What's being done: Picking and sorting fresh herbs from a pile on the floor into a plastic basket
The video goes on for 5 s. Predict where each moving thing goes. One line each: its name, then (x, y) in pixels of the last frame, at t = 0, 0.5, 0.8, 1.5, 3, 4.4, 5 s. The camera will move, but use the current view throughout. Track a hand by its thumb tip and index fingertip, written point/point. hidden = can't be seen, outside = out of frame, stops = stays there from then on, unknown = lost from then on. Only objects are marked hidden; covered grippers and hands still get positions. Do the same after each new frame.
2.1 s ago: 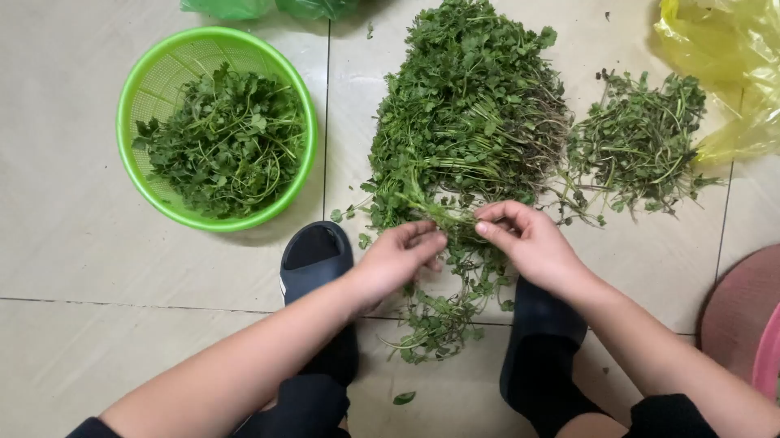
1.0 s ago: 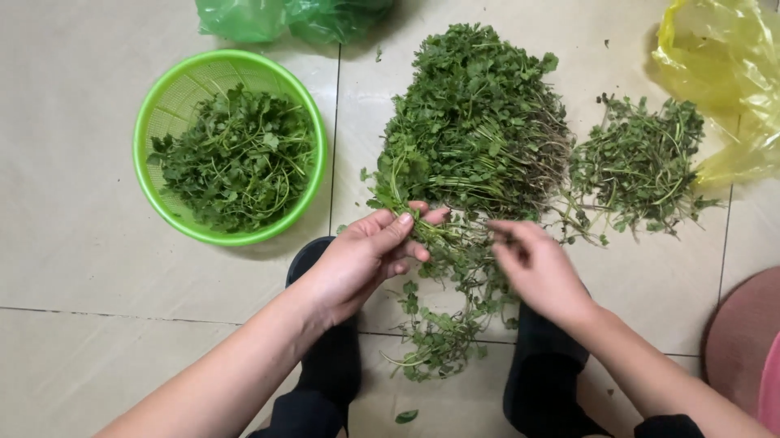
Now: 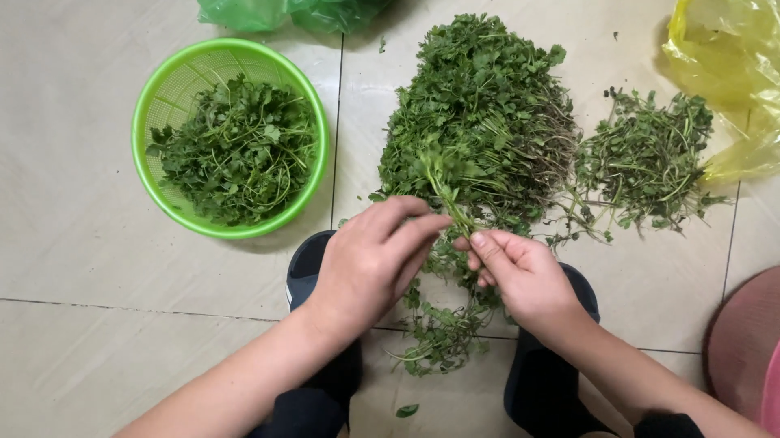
small bunch of cilantro: (448, 198) (444, 201) (443, 206) (433, 194) (465, 236) hidden hidden
thin cilantro sprig: hidden hidden hidden hidden hidden (459, 249) (443, 259)
left hand: (433, 231)/(446, 218) (449, 234)/(451, 224) (449, 237)/(451, 231) (239, 75)/(254, 58) (449, 236)/(450, 232) (367, 200)/(375, 195) (429, 258)/(428, 256)
right hand: (480, 236)/(459, 254) (482, 234)/(455, 256) (477, 239)/(454, 264) (485, 243)/(465, 257) (474, 246)/(466, 277) (461, 256)/(464, 253) (456, 271)/(454, 263)

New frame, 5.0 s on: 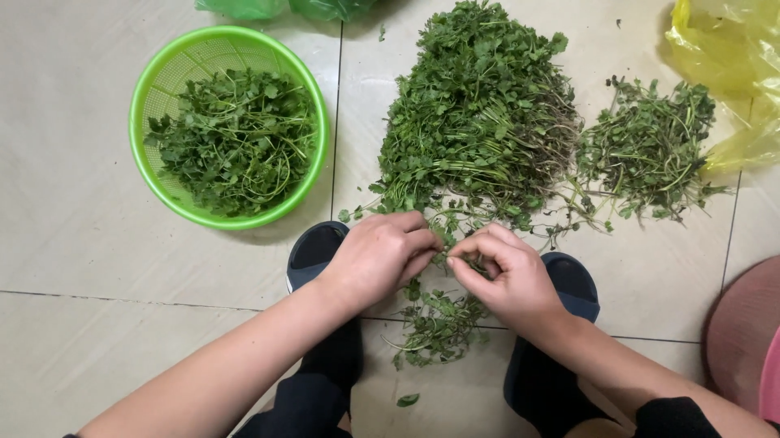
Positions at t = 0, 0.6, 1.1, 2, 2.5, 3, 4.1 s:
thin cilantro sprig: (444, 252) (446, 249) (411, 219) (401, 206) hidden hidden hidden
thin cilantro sprig: hidden hidden hidden hidden (446, 213) (438, 212) (376, 187)
left hand: (430, 250)/(429, 249) (426, 254)/(427, 247) (414, 229)/(420, 225) (402, 195)/(407, 190) (402, 213)/(403, 200) (411, 220)/(417, 215) (380, 170)/(398, 166)
right hand: (456, 264)/(455, 256) (466, 259)/(464, 253) (453, 302)/(457, 269) (452, 347)/(454, 313) (474, 218)/(472, 209) (476, 229)/(476, 220) (489, 326)/(489, 306)

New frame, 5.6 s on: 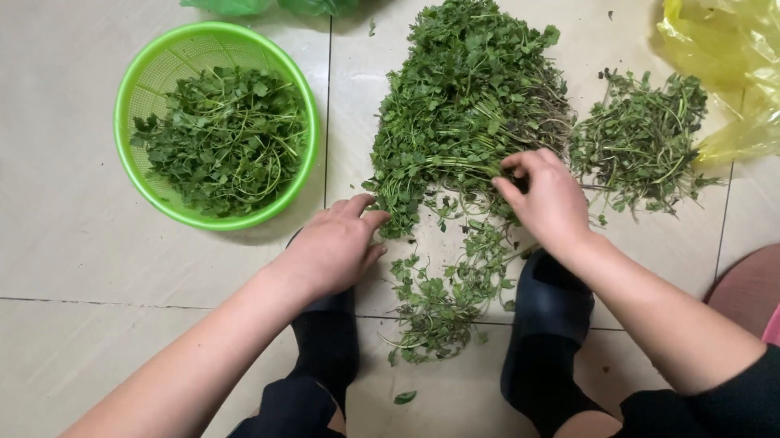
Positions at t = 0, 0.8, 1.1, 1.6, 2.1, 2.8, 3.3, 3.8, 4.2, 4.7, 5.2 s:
long-stemmed bunch of cilantro: (451, 168) (447, 172) (442, 180) (416, 230) (409, 228) (405, 223) (416, 220) (452, 193) stops
left hand: (377, 251)/(381, 217) (393, 259)/(395, 231) (421, 246)/(430, 238) (414, 196)/(425, 204) (407, 194)/(427, 191) (412, 213)/(407, 181) (414, 217)/(415, 198) (418, 227)/(418, 231) (433, 227)/(436, 223) (413, 235)/(415, 232) (405, 209)/(413, 197)
right hand: (500, 186)/(506, 171) (486, 194)/(495, 171) (475, 209)/(482, 195) (445, 286)/(451, 276) (489, 247)/(478, 222) (460, 250)/(442, 246) (452, 253)/(434, 269) (493, 218)/(478, 243) (485, 219)/(472, 249) (486, 219)/(467, 235) (486, 216)/(462, 225)

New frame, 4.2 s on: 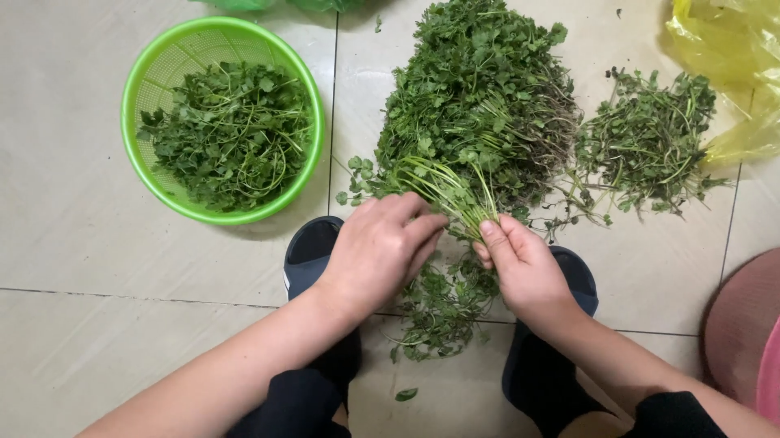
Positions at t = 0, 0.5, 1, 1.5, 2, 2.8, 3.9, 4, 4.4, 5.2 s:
left hand: (435, 227)/(439, 223) (416, 235)/(418, 231) (408, 208)/(416, 196) (446, 250)/(444, 236) (394, 203)/(400, 192) (436, 230)/(439, 218) (393, 205)/(399, 207) (407, 216)/(400, 200) (410, 218)/(433, 203) (368, 167)/(386, 165)
right hand: (488, 219)/(474, 249) (489, 219)/(469, 235) (490, 216)/(465, 224) (484, 223)/(463, 229) (489, 223)/(467, 229) (478, 231)/(456, 243) (486, 222)/(462, 229) (488, 224)/(463, 233) (480, 234)/(461, 251) (483, 231)/(460, 241)

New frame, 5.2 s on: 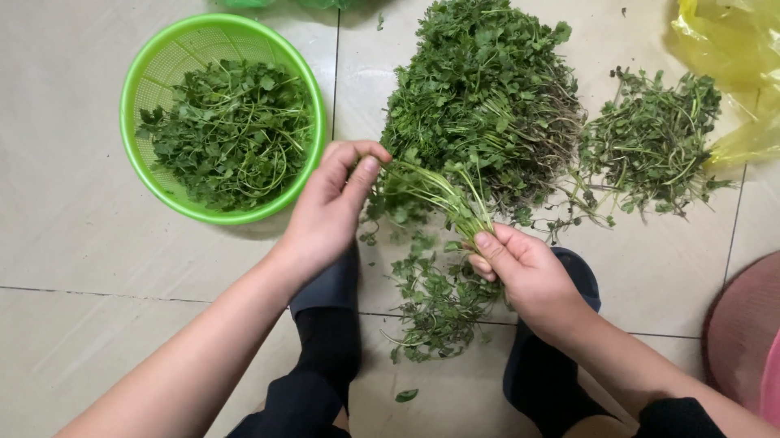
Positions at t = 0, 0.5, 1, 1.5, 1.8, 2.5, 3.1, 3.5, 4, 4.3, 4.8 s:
long-stemmed bunch of cilantro: (451, 200) (447, 196) (455, 202) (458, 208) (456, 210) (458, 209) (460, 217) stops
left hand: (370, 165)/(389, 164) (324, 120)/(353, 117) (395, 181)/(410, 175) (425, 227)/(444, 210) (432, 237)/(438, 225) (420, 224)/(429, 215) (440, 227)/(431, 220) (427, 242)/(438, 242) (337, 152)/(330, 131) (284, 158)/(292, 101) (413, 222)/(434, 199)
right hand: (486, 232)/(463, 241) (489, 235)/(463, 244) (480, 241)/(470, 258) (475, 239)/(465, 267) (472, 239)/(465, 268) (477, 235)/(469, 265) (473, 253)/(478, 272) (469, 254)/(478, 276) (481, 248)/(482, 272) (481, 251)/(484, 271) (479, 254)/(480, 272)

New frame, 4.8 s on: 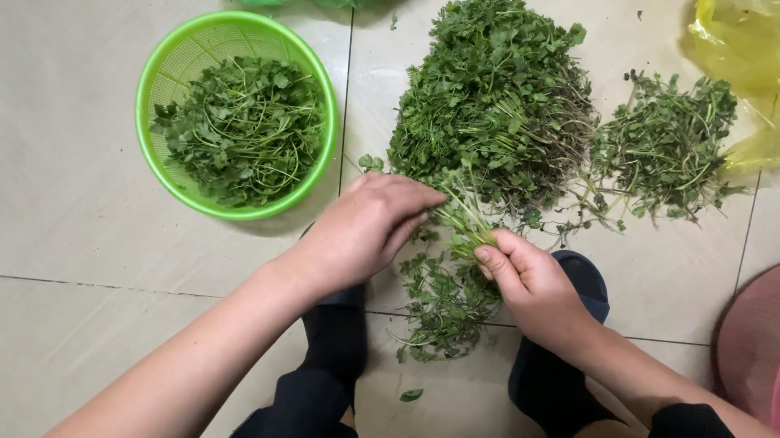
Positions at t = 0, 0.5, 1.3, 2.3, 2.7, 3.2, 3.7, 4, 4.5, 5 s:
long-stemmed bunch of cilantro: (464, 218) (464, 218) (458, 228) (465, 219) (459, 223) (467, 216) (464, 227) (462, 233) stops
left hand: (421, 222)/(441, 200) (425, 221)/(438, 209) (453, 250)/(445, 227) (425, 217)/(440, 211) (433, 242)/(441, 239) (317, 97)/(332, 103) (427, 215)/(439, 201) (434, 238)/(452, 222) (441, 229)/(452, 222) (355, 120)/(371, 121)
right hand: (485, 256)/(486, 274) (480, 246)/(480, 282) (468, 254)/(476, 291) (485, 243)/(474, 275) (478, 248)/(472, 280) (484, 255)/(487, 275) (481, 260)/(482, 279) (478, 263)/(470, 274) (473, 255)/(479, 290) (477, 266)/(478, 282)

